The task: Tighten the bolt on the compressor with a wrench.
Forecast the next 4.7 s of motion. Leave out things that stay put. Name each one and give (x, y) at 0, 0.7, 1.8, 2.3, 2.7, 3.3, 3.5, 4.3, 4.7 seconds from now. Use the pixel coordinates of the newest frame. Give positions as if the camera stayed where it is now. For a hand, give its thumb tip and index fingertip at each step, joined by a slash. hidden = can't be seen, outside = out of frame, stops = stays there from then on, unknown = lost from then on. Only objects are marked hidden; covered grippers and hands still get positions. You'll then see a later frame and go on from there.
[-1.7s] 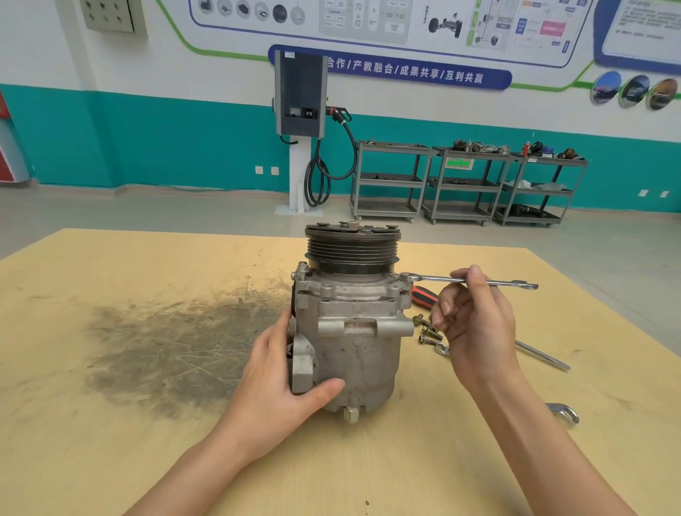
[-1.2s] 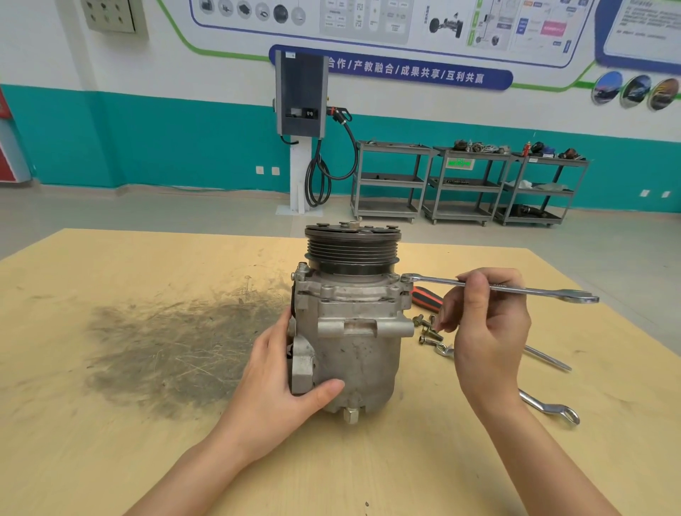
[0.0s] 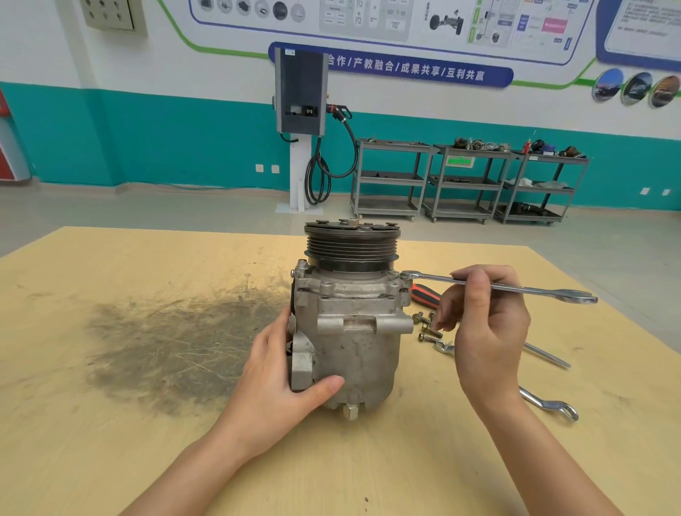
silver open-end wrench: (496, 286) (494, 282) (491, 281) (491, 290) (498, 286) (497, 288) (497, 288) (495, 284) (482, 293)
right hand: (480, 268)/(460, 276) (485, 264)/(461, 276) (483, 266)/(460, 275) (466, 273)/(451, 277) (478, 267)/(454, 275) (480, 268)/(454, 276) (479, 269)/(454, 277) (484, 266)/(455, 277) (465, 285)/(444, 290)

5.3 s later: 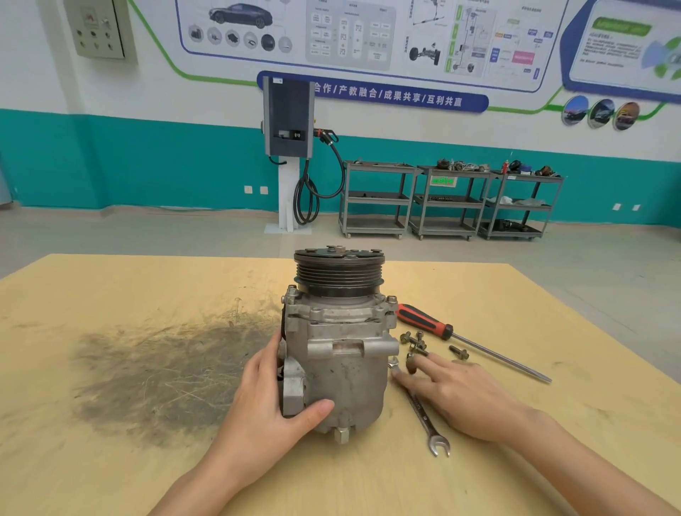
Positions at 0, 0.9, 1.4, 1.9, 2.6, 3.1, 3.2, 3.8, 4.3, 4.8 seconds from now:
small hex-head bolt: hidden hidden hidden (418, 303) (382, 297) hidden hidden hidden (376, 304) (377, 303)
right hand: (429, 403)/(400, 378) (443, 342)/(443, 331) (437, 341)/(412, 320) (416, 308)/(422, 305) (384, 295)/(371, 293) (349, 300)/(378, 306) (347, 300)/(379, 306) (365, 290)/(368, 304) (373, 298)/(364, 303) (374, 300)/(364, 305)

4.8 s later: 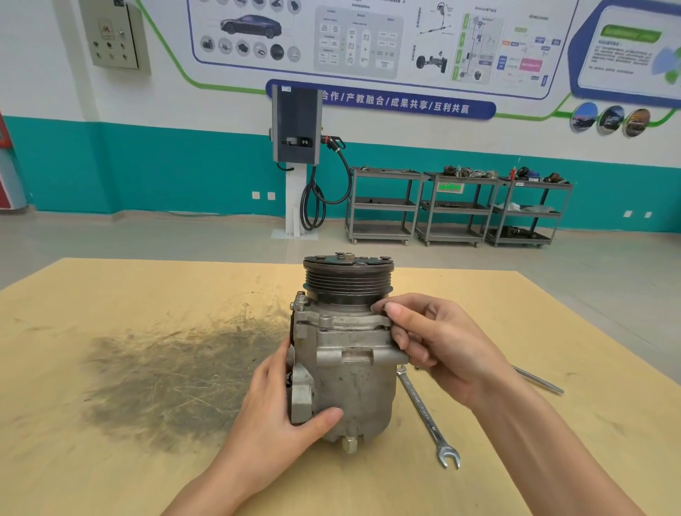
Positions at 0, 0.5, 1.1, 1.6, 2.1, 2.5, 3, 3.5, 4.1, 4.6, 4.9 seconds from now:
right hand: (383, 307)/(373, 312) (377, 301)/(387, 310) (381, 300)/(376, 312) (380, 306)/(378, 310) (378, 304)/(382, 314) (373, 306)/(385, 311) (388, 301)/(373, 310) (383, 300)/(379, 308) (377, 301)/(383, 310) (388, 299)/(370, 312) (373, 305)/(385, 313)

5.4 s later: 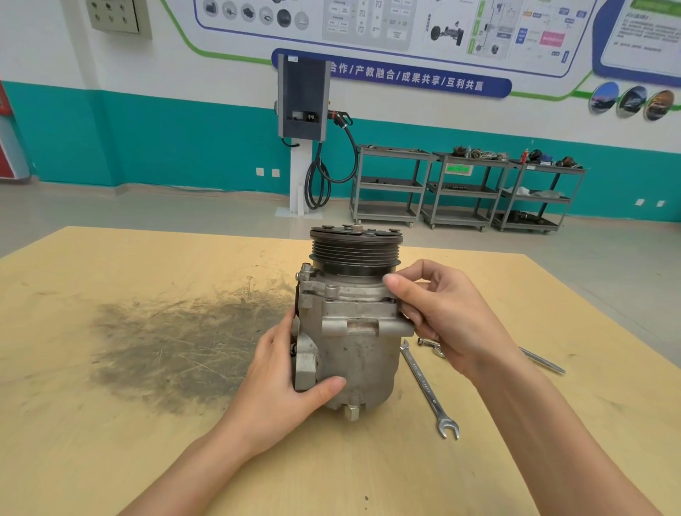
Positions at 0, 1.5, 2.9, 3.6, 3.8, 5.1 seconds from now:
small hex-head bolt: hidden (397, 262) (397, 262) (387, 266) stops
left hand: (349, 383)/(303, 299) (255, 308)/(257, 295) (342, 353)/(282, 292) (338, 366)/(289, 293) (339, 360)/(291, 295) (339, 358)/(300, 298)
right hand: (385, 277)/(393, 285) (401, 296)/(373, 272) (408, 248)/(375, 249) (387, 263)/(372, 258) (386, 263)/(374, 262) (381, 266)/(383, 266)

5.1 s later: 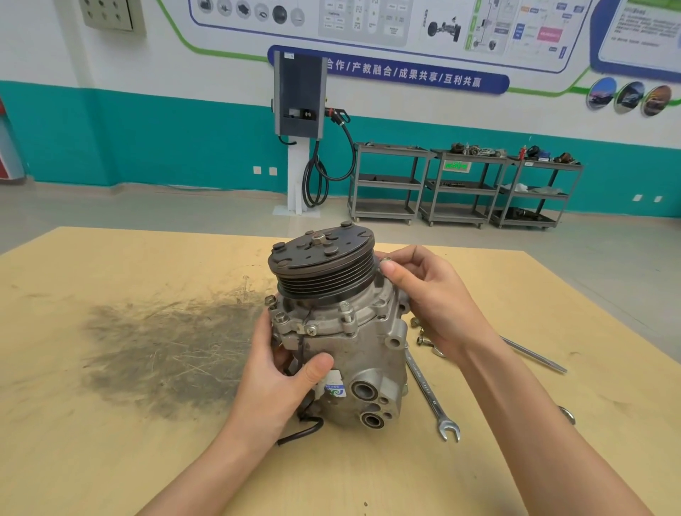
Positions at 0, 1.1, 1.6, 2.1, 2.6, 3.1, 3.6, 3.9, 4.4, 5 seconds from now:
right hand: (380, 265)/(381, 264) (381, 265)/(380, 267) (381, 263)/(379, 266) (378, 262)/(373, 261) (381, 262)/(376, 261) (383, 263)/(382, 264) (385, 265)/(383, 259) (391, 261)/(372, 262) (380, 265)/(381, 265) (418, 364)/(435, 374)

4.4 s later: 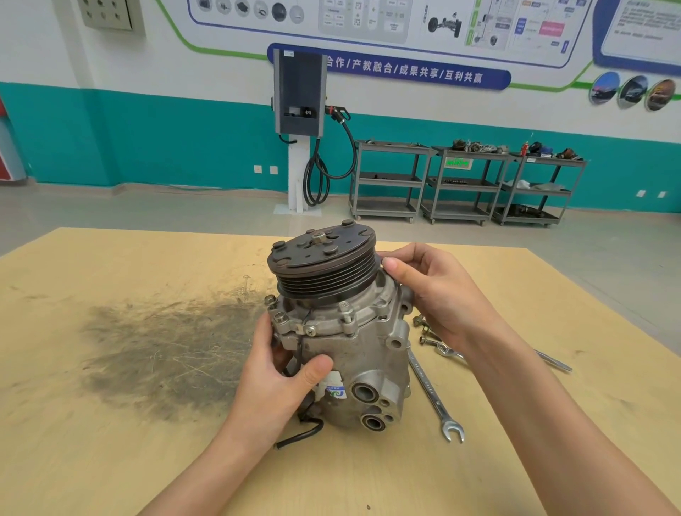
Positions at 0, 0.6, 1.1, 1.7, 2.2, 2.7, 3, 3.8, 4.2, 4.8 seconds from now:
silver open-end wrench: (429, 388) (428, 388) (459, 300) (461, 260) (465, 278) (465, 224) (434, 232) (392, 234) (470, 252) (476, 222)
right hand: (381, 264)/(382, 264) (421, 364)/(438, 374) (451, 294)/(446, 312) (449, 244)/(438, 270) (458, 256)/(451, 231) (459, 213)/(437, 230) (430, 222)/(414, 236) (383, 223)/(385, 239) (434, 237)/(423, 255) (465, 207)/(437, 234)

